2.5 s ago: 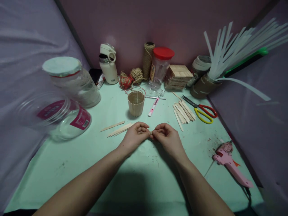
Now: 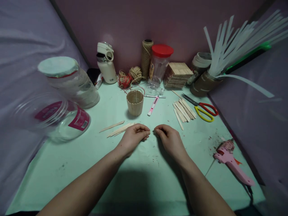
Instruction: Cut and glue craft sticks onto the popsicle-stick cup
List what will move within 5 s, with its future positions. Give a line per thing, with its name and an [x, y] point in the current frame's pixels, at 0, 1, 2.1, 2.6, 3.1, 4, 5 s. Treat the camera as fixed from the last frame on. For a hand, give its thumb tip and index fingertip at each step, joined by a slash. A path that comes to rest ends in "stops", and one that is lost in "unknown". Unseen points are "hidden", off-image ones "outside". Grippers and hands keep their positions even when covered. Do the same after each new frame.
pink hot glue gun: [228, 159] [228, 159] [226, 155] [240, 156] [183, 152] [179, 151] [179, 151]
left hand: [151, 132]/[149, 131] [152, 131]/[150, 132] [149, 128]/[148, 130] [153, 130]/[151, 132] [154, 132]/[151, 134] [155, 134]/[153, 135] [155, 135]/[153, 136]
right hand: [156, 129]/[154, 132] [154, 132]/[154, 136] [223, 157]/[228, 154] [233, 162]/[219, 152] [186, 157]/[171, 154] [184, 156]/[168, 158] [183, 155]/[168, 159]

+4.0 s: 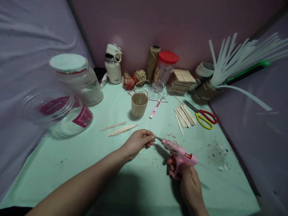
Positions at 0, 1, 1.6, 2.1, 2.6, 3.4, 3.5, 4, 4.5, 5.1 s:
pink hot glue gun: [180, 155] [180, 155] [180, 156] [191, 162] [202, 163] [223, 165] stops
small cut craft-stick piece: [155, 136] [155, 136] [155, 136] [155, 136] [149, 130] [149, 132] [149, 132] [150, 134] stops
left hand: [157, 137]/[154, 138] [157, 137]/[154, 138] [156, 137]/[154, 137] [155, 136]/[153, 137] [149, 129]/[148, 130] [148, 131]/[148, 132] [149, 132]/[148, 133] [150, 133]/[150, 135] stops
right hand: [184, 160]/[168, 161] [183, 160]/[168, 163] [184, 160]/[168, 165] [195, 167]/[180, 168] unknown

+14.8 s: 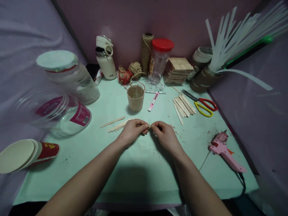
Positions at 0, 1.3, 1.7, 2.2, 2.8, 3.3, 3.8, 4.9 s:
popsicle-stick cup: [135, 98] [135, 98] [135, 98] [135, 98] [135, 98] [135, 98] [135, 98] [151, 112]
small cut craft-stick piece: [150, 126] [150, 126] [150, 126] [150, 127] [150, 125] [150, 126] [151, 124] [155, 121]
left hand: [149, 125]/[149, 127] [150, 126]/[150, 128] [150, 126]/[149, 128] [149, 127]/[149, 128] [148, 123]/[149, 126] [150, 125]/[149, 127] [145, 121]/[143, 122] [153, 124]/[146, 103]
right hand: [152, 125]/[151, 130] [152, 126]/[151, 129] [152, 126]/[151, 129] [152, 126]/[152, 130] [152, 124]/[151, 128] [152, 124]/[151, 128] [155, 123]/[154, 127] [158, 121]/[156, 124]

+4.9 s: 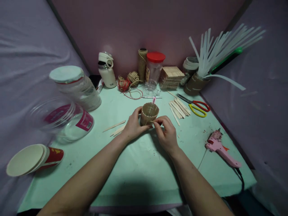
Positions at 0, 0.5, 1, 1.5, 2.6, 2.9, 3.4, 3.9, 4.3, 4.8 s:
pink hot glue gun: [218, 148] [218, 148] [218, 148] [218, 148] [222, 147] [205, 146] [189, 140] [188, 148] [180, 147] [181, 149]
popsicle-stick cup: [149, 115] [149, 115] [149, 118] [149, 118] [149, 118] [149, 119] [150, 123] [150, 143] [150, 144] [150, 146]
small cut craft-stick piece: [153, 122] [153, 122] [149, 127] [148, 129] [140, 124] [144, 120] [144, 117] [143, 128] [143, 130] [144, 131]
left hand: [152, 126]/[144, 107] [150, 126]/[146, 106] [146, 129]/[146, 129] [145, 129]/[145, 131] [139, 125]/[140, 126] [144, 119]/[143, 121] [145, 117]/[144, 118] [144, 129]/[142, 129] [145, 130]/[143, 130] [145, 131]/[143, 131]
right hand: [155, 122]/[154, 125] [156, 121]/[155, 124] [153, 127]/[151, 129] [149, 129]/[148, 130] [221, 153]/[216, 145] [208, 156]/[195, 147] [193, 150]/[179, 143] [193, 158]/[177, 153] [182, 158]/[172, 154] [183, 160]/[172, 158]

